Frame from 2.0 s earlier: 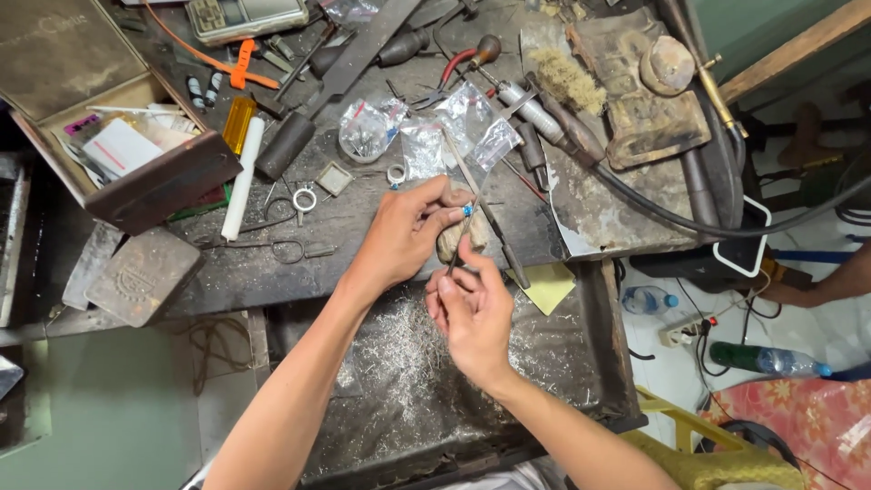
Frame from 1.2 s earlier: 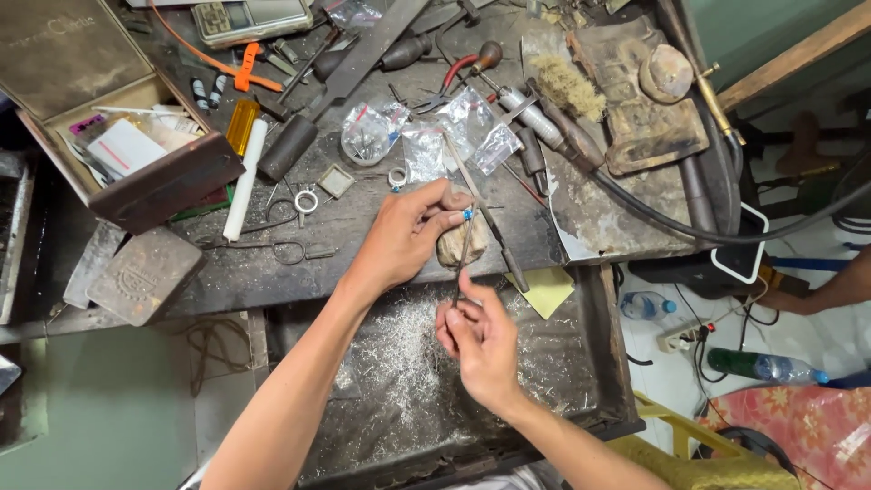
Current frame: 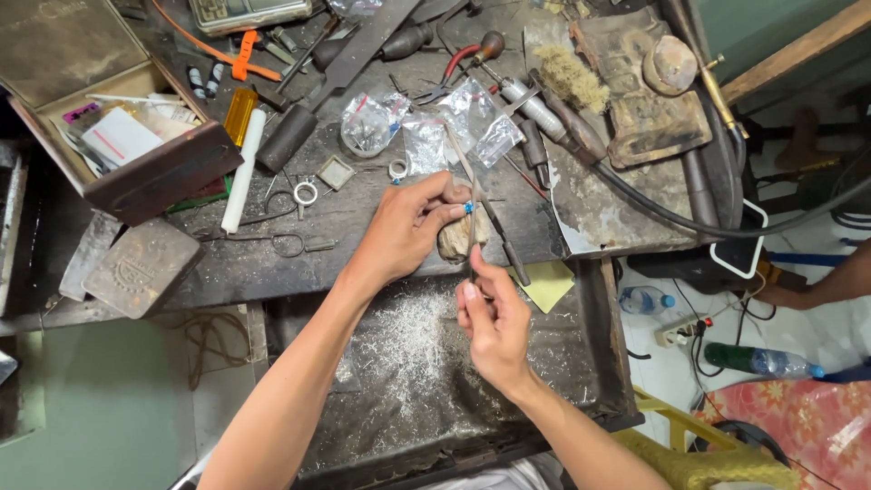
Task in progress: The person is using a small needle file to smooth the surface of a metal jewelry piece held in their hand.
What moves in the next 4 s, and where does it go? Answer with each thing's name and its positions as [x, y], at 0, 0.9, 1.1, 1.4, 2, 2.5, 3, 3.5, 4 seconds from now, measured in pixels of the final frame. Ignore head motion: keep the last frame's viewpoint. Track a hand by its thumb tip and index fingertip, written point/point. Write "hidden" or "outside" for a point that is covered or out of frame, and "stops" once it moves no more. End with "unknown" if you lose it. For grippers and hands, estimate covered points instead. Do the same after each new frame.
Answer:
small needle file: [472, 231] [473, 235] [471, 239] [471, 225] [475, 213] [466, 227] [452, 245] [468, 230] [471, 237]
right hand: [471, 289]/[460, 262] [464, 291]/[453, 267] [461, 296]/[454, 267] [459, 286]/[451, 259] [448, 270]/[447, 249] [429, 281]/[439, 257] [412, 290]/[431, 267] [443, 291]/[449, 262] [458, 293]/[455, 266]

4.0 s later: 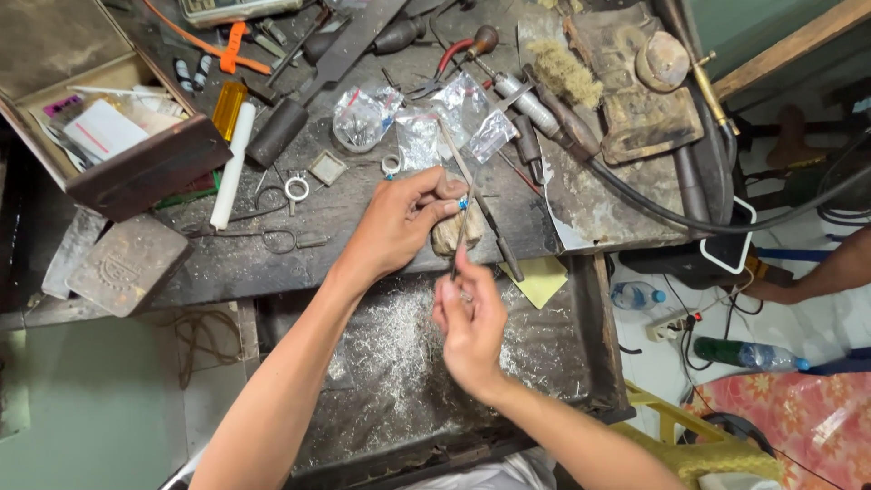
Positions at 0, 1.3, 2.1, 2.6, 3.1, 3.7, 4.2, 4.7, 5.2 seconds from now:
small needle file: [461, 231] [467, 243] [460, 223] [468, 209] [454, 229] [452, 231] [455, 234] [447, 244] [429, 243]
right hand: [448, 288]/[445, 260] [463, 305]/[470, 263] [435, 287]/[438, 247] [440, 265]/[445, 228] [413, 284]/[425, 258] [411, 278]/[431, 243] [415, 285]/[434, 251] [407, 300]/[423, 266] [400, 307]/[410, 269]

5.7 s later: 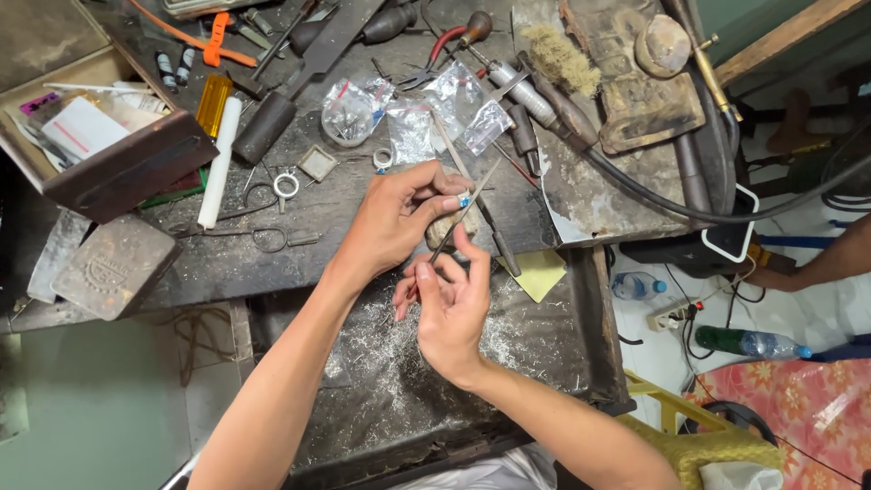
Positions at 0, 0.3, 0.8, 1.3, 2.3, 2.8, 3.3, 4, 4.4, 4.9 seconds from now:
small needle file: [464, 211] [467, 206] [458, 221] [454, 233] [501, 238] [490, 237] [487, 239] [483, 210] [486, 234] [480, 241]
left hand: [462, 202]/[454, 199] [462, 201]/[455, 199] [463, 201]/[459, 199] [462, 197]/[456, 195] [466, 195]/[479, 189] [468, 194]/[477, 196] stops
right hand: [424, 271]/[448, 230] [426, 263]/[441, 231] [429, 277]/[437, 249] [425, 292]/[432, 264] [502, 301]/[505, 262] [510, 297]/[504, 265] [495, 297]/[491, 259] [496, 266]/[489, 230] [489, 293]/[492, 259] [473, 300]/[481, 259]

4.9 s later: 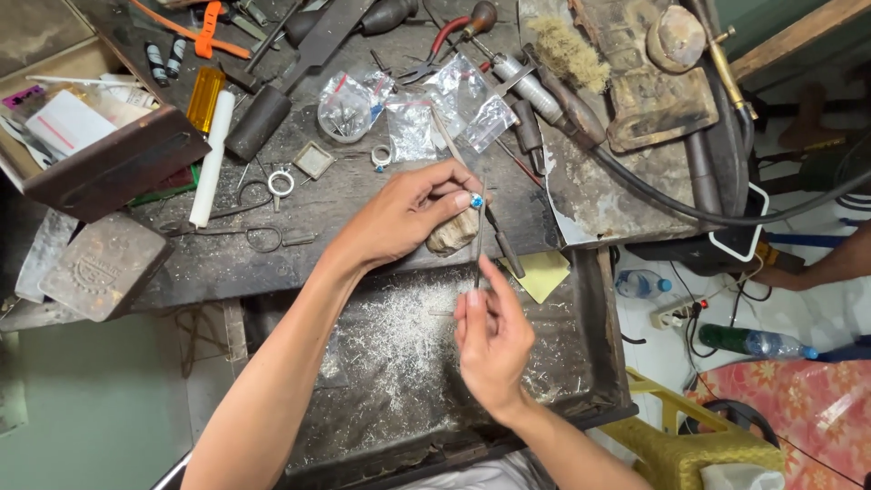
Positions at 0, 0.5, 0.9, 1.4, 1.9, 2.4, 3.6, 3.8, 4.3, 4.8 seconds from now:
silver ring with blue stone: [476, 201] [475, 203] [475, 203] [475, 202] [476, 201] [460, 185] [461, 195] stops
small needle file: [480, 241] [484, 229] [485, 234] [488, 237] [505, 204] [493, 230] [470, 238] [468, 235] [460, 232] [464, 209]
left hand: [468, 199]/[483, 195] [469, 199]/[484, 193] [469, 197]/[484, 193] [469, 197]/[481, 198] [473, 210]/[485, 194] [454, 182]/[467, 167] [457, 196]/[464, 188] [456, 193]/[460, 190] [456, 191]/[454, 194] [461, 193]/[452, 197]
right hand: [473, 301]/[482, 260] [480, 288]/[484, 248] [491, 296]/[488, 258] [499, 297]/[492, 261] [530, 259]/[521, 219] [498, 291]/[501, 253] [476, 300]/[475, 263] [471, 300]/[472, 261] [447, 297]/[463, 247] [433, 273]/[460, 220]

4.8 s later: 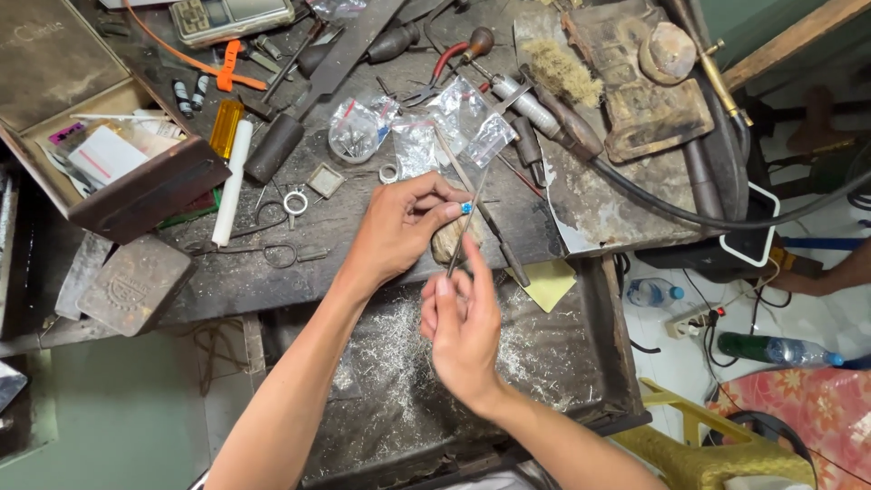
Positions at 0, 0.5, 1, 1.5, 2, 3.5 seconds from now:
small needle file: [467, 223] [462, 227] [461, 225] [444, 244] [462, 229] [494, 243]
left hand: [462, 208]/[454, 213] [459, 209]/[456, 213] [459, 207]/[459, 202] [459, 206]/[461, 202] [460, 208]/[462, 203] [463, 210]/[475, 204]
right hand: [438, 286]/[463, 234] [424, 281]/[439, 246] [424, 276]/[436, 242] [406, 298]/[421, 263] [431, 288]/[440, 253] [516, 298]/[502, 260]

